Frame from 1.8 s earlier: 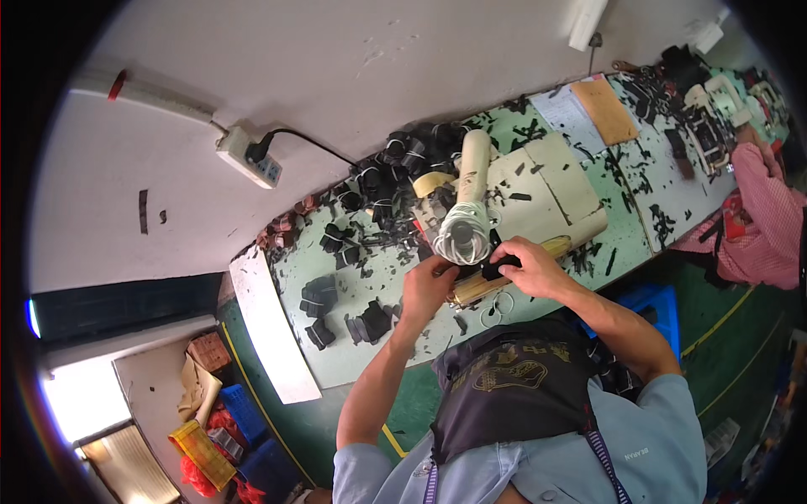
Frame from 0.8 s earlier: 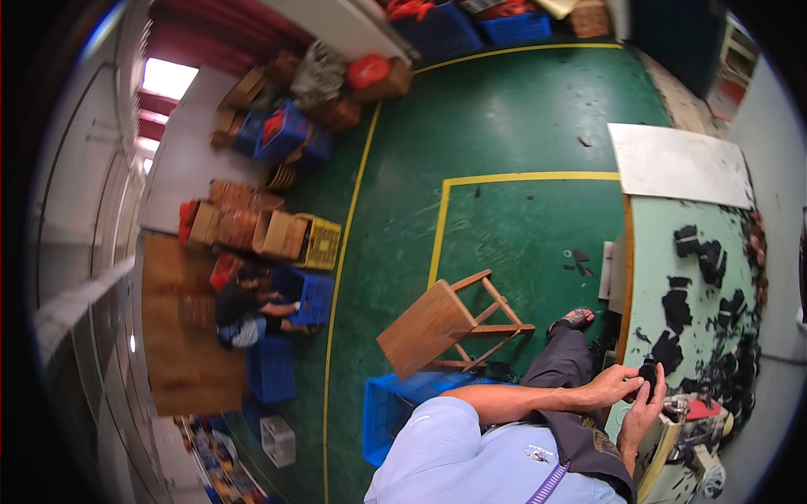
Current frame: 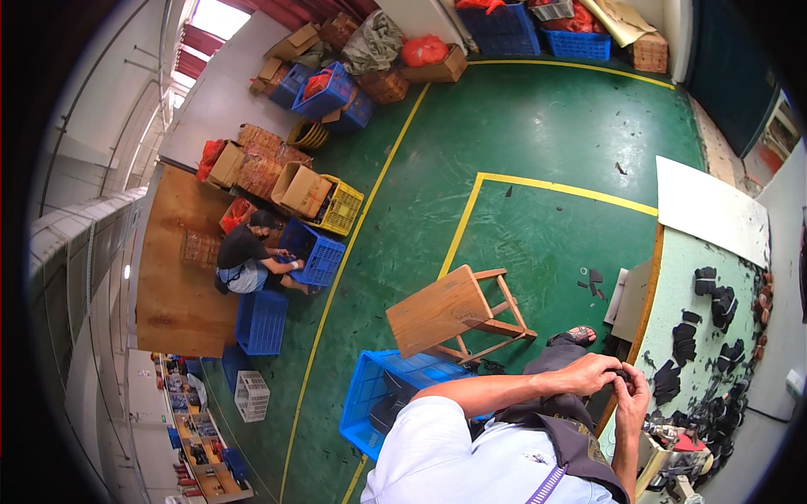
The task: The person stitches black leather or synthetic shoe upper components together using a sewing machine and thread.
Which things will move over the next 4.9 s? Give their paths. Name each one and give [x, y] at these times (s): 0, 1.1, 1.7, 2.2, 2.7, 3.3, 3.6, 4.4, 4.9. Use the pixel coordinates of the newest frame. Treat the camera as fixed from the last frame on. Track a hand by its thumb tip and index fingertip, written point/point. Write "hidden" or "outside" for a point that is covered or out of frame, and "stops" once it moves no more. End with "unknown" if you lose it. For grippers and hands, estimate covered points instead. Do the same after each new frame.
stack of black leather pieces: [623, 377] [640, 451] [659, 446] [664, 454] [655, 454] [655, 455] stops
left hand: [615, 374]/[622, 367] [646, 451]/[640, 442] [663, 442]/[660, 430] [664, 439]/[660, 433] [659, 448]/[659, 437] [660, 449]/[661, 440] [663, 438]/[662, 430] [659, 451]/[658, 446] [660, 447]/[660, 443]
right hand: [617, 380]/[624, 364] [643, 462]/[634, 460] [645, 475]/[648, 478] [641, 495]/[647, 497] [642, 479]/[647, 480] [646, 478]/[651, 479] [638, 481]/[643, 480] [644, 477]/[651, 475] [641, 477]/[651, 476]

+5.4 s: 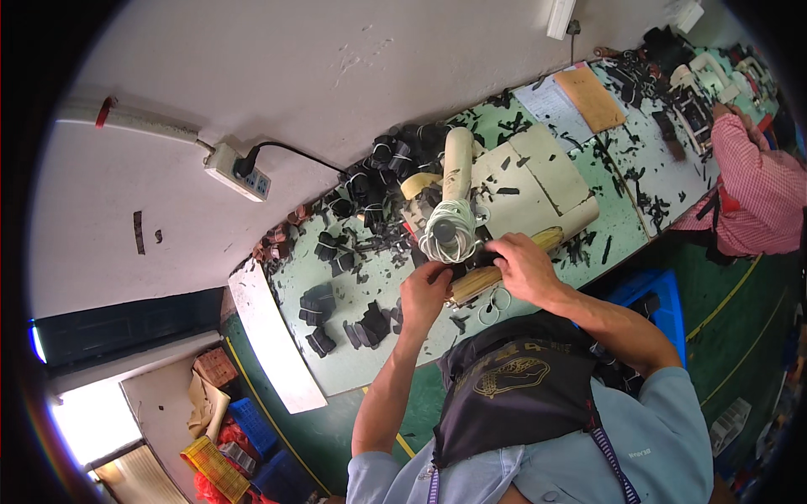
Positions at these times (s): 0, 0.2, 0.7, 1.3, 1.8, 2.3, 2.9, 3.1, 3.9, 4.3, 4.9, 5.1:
stack of black leather pieces: [474, 262] [478, 261] [516, 216] [530, 205] stops
stack of black leather pieces: [396, 318] [396, 318] [396, 318] [399, 315] [396, 312] [400, 314] [417, 330] [447, 323] [502, 351] [477, 316] [451, 291] [454, 283]
left hand: [449, 271]/[447, 267] [459, 264]/[455, 260] [413, 334]/[412, 331] [416, 331]/[407, 327] [417, 320]/[404, 316] [424, 323]/[412, 315] [425, 329]/[425, 321] [414, 327]/[418, 321] [495, 364]/[494, 342] [473, 327]/[474, 306] [444, 281]/[444, 287] [448, 276]/[446, 284]
right hand: [500, 262]/[491, 248] [497, 260]/[485, 247] [530, 229]/[520, 212] [430, 316]/[422, 292] [430, 308]/[431, 289] [427, 316]/[433, 305] [435, 330]/[433, 322] [454, 317]/[453, 310] [511, 354]/[491, 335] [489, 313]/[480, 299] [497, 263]/[497, 252] [494, 260]/[494, 249]

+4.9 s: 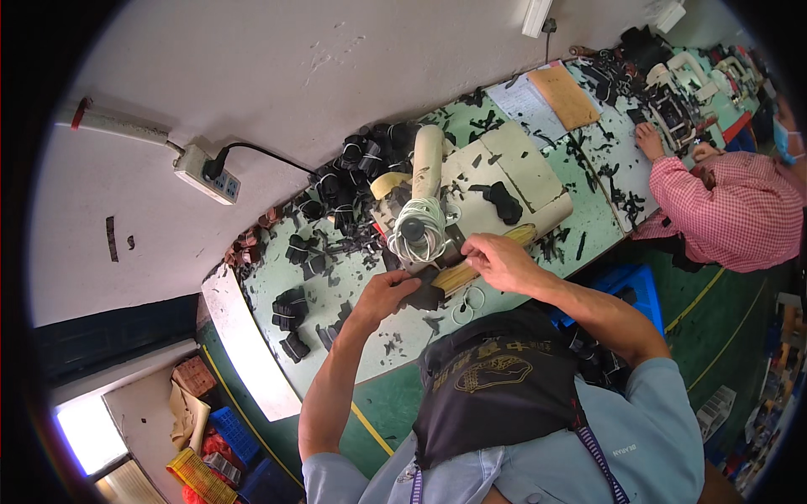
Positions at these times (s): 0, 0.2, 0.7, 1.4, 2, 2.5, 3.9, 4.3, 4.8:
stack of black leather pieces: [424, 291] [427, 283] [425, 281] [428, 278] [427, 282] [443, 272] [461, 268] [458, 260] [471, 256]
left hand: [417, 281]/[417, 287] [421, 276]/[419, 284] [415, 275]/[414, 281] [416, 276]/[417, 282] [414, 283]/[414, 284] [412, 281]/[412, 282] [417, 281]/[416, 280] [420, 268]/[417, 266] [433, 283]/[429, 274]

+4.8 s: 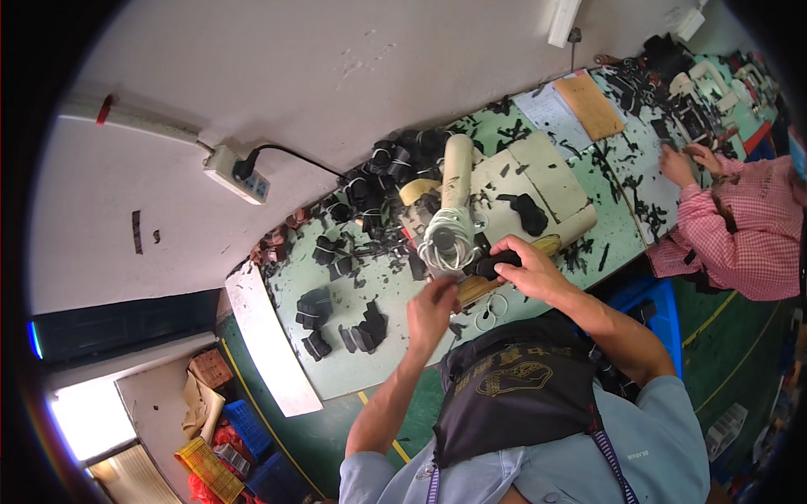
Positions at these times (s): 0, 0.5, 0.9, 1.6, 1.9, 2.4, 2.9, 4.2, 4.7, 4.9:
stack of black leather pieces: [496, 263] [468, 293] [472, 299] [461, 283] [445, 293] [447, 291] [455, 282] [467, 276] [454, 284] [466, 277]
left hand: [458, 289]/[453, 279] [470, 311]/[442, 280] [462, 319]/[451, 287] [455, 275]/[453, 278] [441, 283]/[443, 284] [444, 284]/[446, 282] [450, 280]/[447, 275] [455, 274]/[450, 269] [445, 286]/[442, 285] [455, 276]/[452, 275]
right hand: [496, 272]/[490, 256] [477, 299]/[460, 292] [465, 315]/[450, 317] [487, 263]/[485, 252] [497, 265]/[494, 260] [495, 266]/[491, 259] [492, 267]/[486, 260] [489, 271]/[480, 258] [496, 274]/[488, 264] [489, 272]/[481, 260]

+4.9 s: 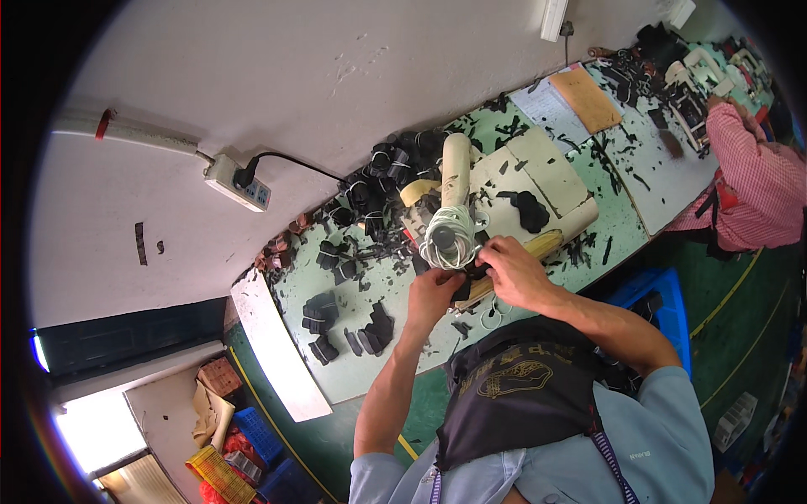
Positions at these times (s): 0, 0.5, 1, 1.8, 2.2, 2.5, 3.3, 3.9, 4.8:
stack of black leather pieces: [469, 276] [473, 273] [473, 272] [481, 271] [504, 226] [510, 203] hidden hidden hidden
left hand: [458, 275]/[456, 274] [462, 273]/[455, 274] [459, 277]/[452, 271] [452, 278]/[445, 267] [437, 291]/[431, 279] [433, 323]/[426, 313] [372, 342]/[360, 342] [381, 344]/[371, 339] [392, 338]/[377, 333]
right hand: [492, 270]/[483, 259] [493, 272]/[483, 260] [494, 272]/[483, 259] [496, 273]/[486, 257] [511, 242]/[508, 219] [522, 216]/[525, 188] [390, 319]/[395, 308] [400, 317]/[406, 308] [395, 332]/[398, 318]

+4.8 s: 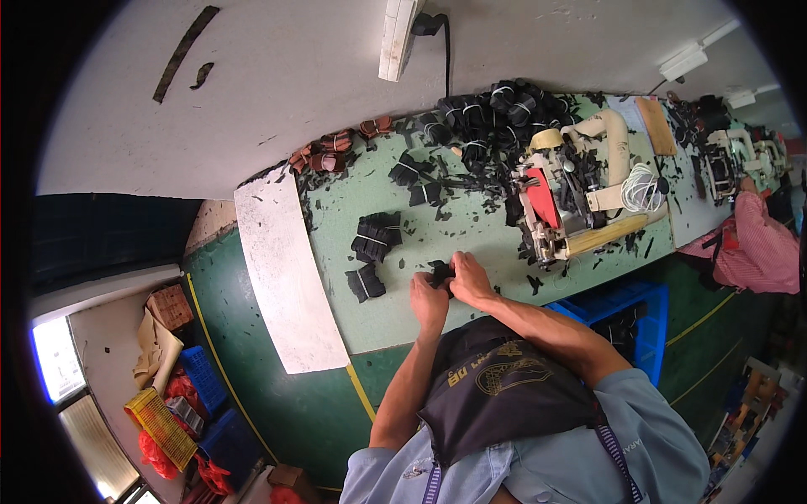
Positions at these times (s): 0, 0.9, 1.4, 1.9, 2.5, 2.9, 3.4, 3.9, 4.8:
stack of black leather pieces: [440, 273] [447, 286] [458, 287] [459, 269] [472, 280] [469, 282] [462, 275] [475, 316] [587, 309]
left hand: [444, 283]/[426, 275] [436, 288]/[430, 282] [462, 297]/[450, 275] [464, 294]/[450, 259] [464, 292]/[461, 270] [459, 295]/[459, 278] [457, 289]/[452, 270] [467, 331]/[467, 308] [497, 227]/[486, 220]
right hand: [449, 277]/[457, 262] [460, 278]/[457, 267] [459, 287]/[445, 277] [473, 287]/[463, 263] [479, 286]/[466, 263] [479, 291]/[465, 267] [491, 282]/[486, 261] [477, 292]/[477, 283] [573, 317]/[562, 299]

